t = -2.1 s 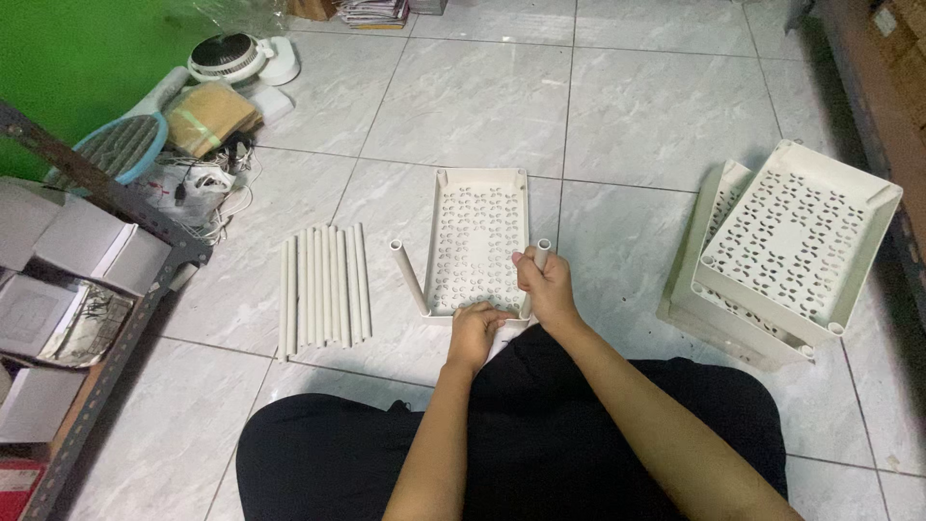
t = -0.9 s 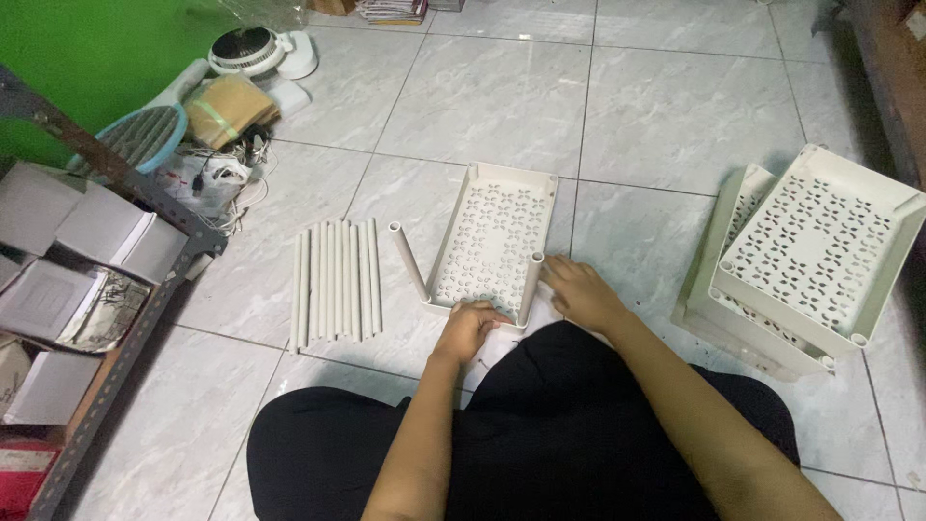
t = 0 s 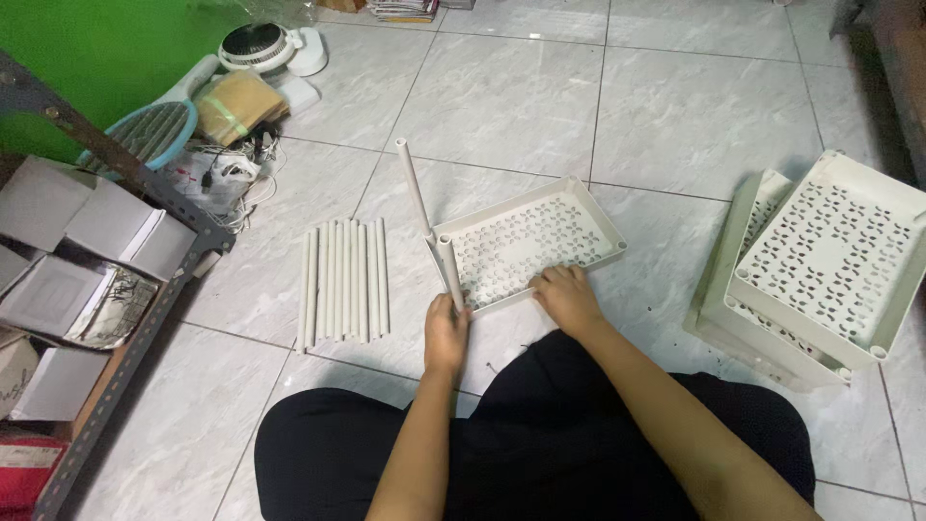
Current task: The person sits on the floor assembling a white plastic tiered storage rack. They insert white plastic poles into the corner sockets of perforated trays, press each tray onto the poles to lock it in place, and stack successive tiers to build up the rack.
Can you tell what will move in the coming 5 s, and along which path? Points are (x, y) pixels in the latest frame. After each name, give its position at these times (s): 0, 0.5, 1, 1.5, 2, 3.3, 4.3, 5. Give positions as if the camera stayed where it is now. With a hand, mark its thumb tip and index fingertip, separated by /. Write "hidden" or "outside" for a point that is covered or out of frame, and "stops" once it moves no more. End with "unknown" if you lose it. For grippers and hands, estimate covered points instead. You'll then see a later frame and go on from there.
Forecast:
white plastic pole: (382, 276) (382, 276) (382, 276) (382, 276) (382, 276) (382, 276) (408, 235) (538, 244)
left hand: (467, 309)/(463, 298) (456, 300)/(449, 300) (506, 300)/(515, 294) (505, 300)/(510, 298) (511, 326)/(512, 316) (378, 301)/(368, 273) (410, 284)/(399, 257) (514, 332)/(517, 299)
right hand: (535, 296)/(533, 287) (526, 302)/(525, 299) (553, 310)/(554, 303) (536, 321)/(541, 316) (533, 347)/(527, 335) (396, 287)/(407, 277) (417, 250)/(420, 247) (530, 274)/(528, 252)

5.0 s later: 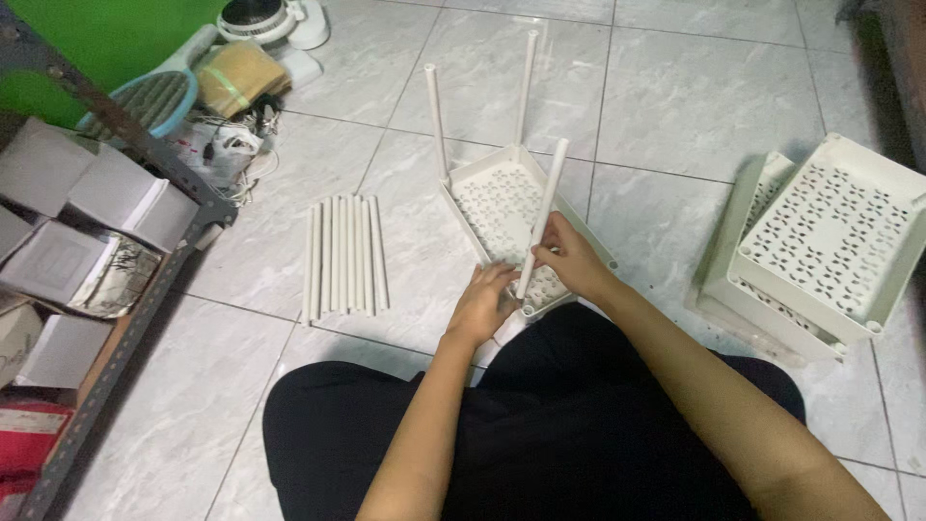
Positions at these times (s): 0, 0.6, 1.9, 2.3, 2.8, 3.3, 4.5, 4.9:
white plastic pole: (543, 219) (550, 251) (531, 272) stops
left hand: (516, 307)/(519, 274) (520, 326)/(523, 306) (521, 324)/(523, 299) (524, 322)/(524, 299) (523, 324)/(521, 305) stops
right hand: (533, 249)/(532, 227) (538, 278)/(536, 259) (522, 290)/(521, 273) (517, 291)/(509, 278) (520, 273)/(542, 267) (521, 272)/(516, 268) (505, 245)/(519, 268) (507, 260)/(536, 273)

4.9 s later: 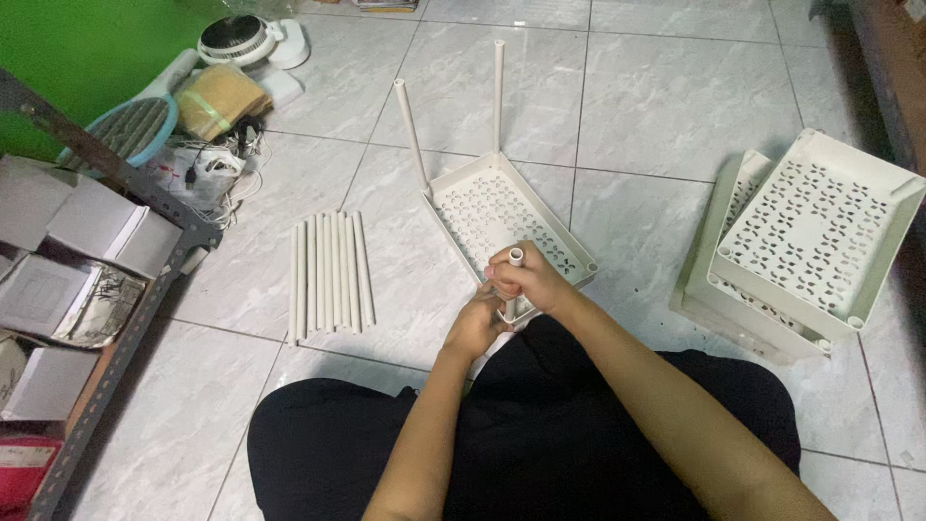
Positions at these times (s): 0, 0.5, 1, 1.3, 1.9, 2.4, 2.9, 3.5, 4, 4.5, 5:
white plastic pole: (512, 284) (515, 280) (517, 284) (512, 285) (516, 281) (512, 280) (504, 279) (496, 272) (448, 253) (458, 264) (419, 229)
left hand: (512, 332)/(507, 316) (508, 332)/(504, 317) (510, 333)/(505, 319) (511, 333)/(505, 319) (507, 332)/(504, 314) (509, 331)/(506, 312) (503, 330)/(502, 311) (503, 308)/(496, 300) (463, 289)/(441, 275) (522, 314)/(525, 303) (502, 311)/(510, 302)
right hand: (489, 272)/(519, 284) (496, 262)/(508, 274) (498, 277)/(528, 281) (493, 278)/(519, 283) (495, 253)/(516, 277) (495, 268)/(526, 272) (499, 275)/(498, 272) (539, 307)/(539, 302) (505, 306)/(504, 302) (568, 293)/(555, 293) (537, 298)/(534, 289)

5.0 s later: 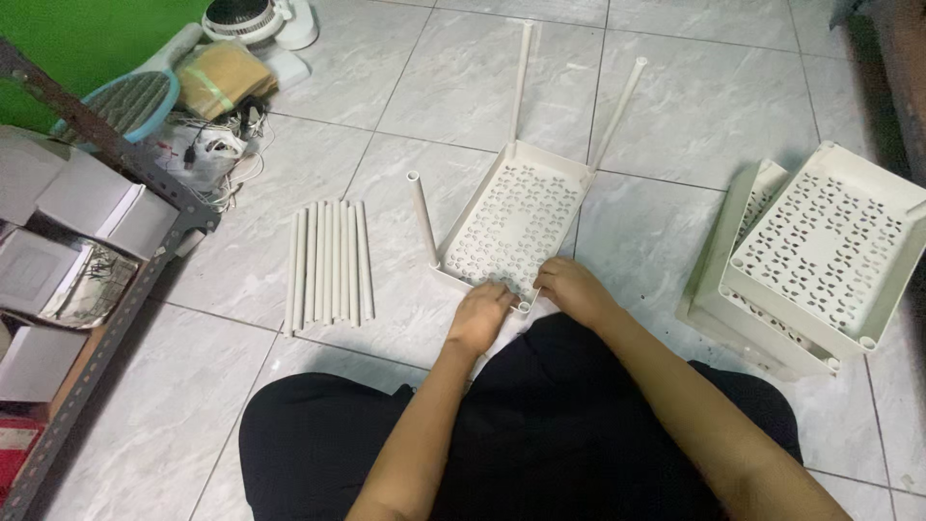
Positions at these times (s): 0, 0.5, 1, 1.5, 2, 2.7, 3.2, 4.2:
white plastic pole: (424, 220) (420, 210) (427, 198) stops
white plastic pole: (365, 260) (365, 260) (365, 260) (365, 260) (369, 249) (421, 208) (554, 225) (526, 264)
left hand: (504, 307)/(512, 298) (494, 309)/(499, 305) (368, 272)/(365, 255) (359, 284)/(349, 256) (364, 281)/(352, 254) (416, 274)/(409, 244) (501, 314)/(509, 289) (507, 311)/(510, 299)
right hand: (541, 295)/(537, 286) (532, 293)/(527, 286) (405, 270)/(403, 262) (374, 263)/(381, 254) (372, 260)/(382, 251) (433, 246)/(434, 225) (538, 257)/(545, 222) (515, 295)/(516, 268)

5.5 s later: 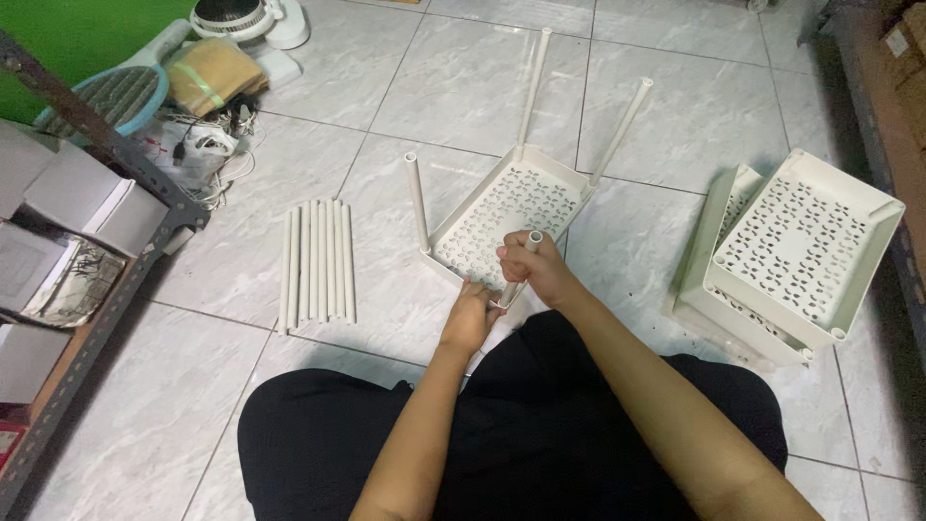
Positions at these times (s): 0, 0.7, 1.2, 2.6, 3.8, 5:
right hand: (499, 248)/(528, 262) (506, 233)/(514, 254) (502, 237)/(523, 253) (509, 242)/(506, 254) (505, 249)/(517, 269) (502, 251)/(517, 262)

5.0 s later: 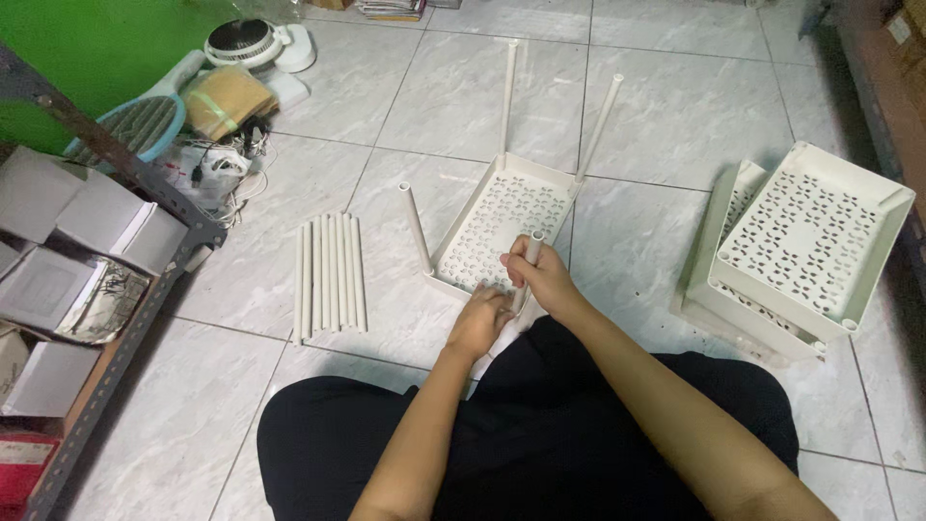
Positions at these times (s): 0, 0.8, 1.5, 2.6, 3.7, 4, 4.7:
white plastic pole: (528, 269) (548, 271) stops
white perforated tray: (815, 236) (815, 236) (815, 236) (824, 216) (606, 89) (562, 95) (546, 120)
left hand: (511, 316)/(512, 305) (654, 301)/(632, 265) (773, 250)/(778, 229) (770, 250)/(784, 226) (544, 160)/(547, 145) (494, 175)/(495, 161) (563, 221)/(544, 190)
right hand: (504, 258)/(518, 268) (675, 218)/(664, 196) (859, 278)/(888, 263) (847, 302)/(855, 288) (613, 213)/(623, 196) (574, 219)/(577, 208) (550, 218)/(559, 207)

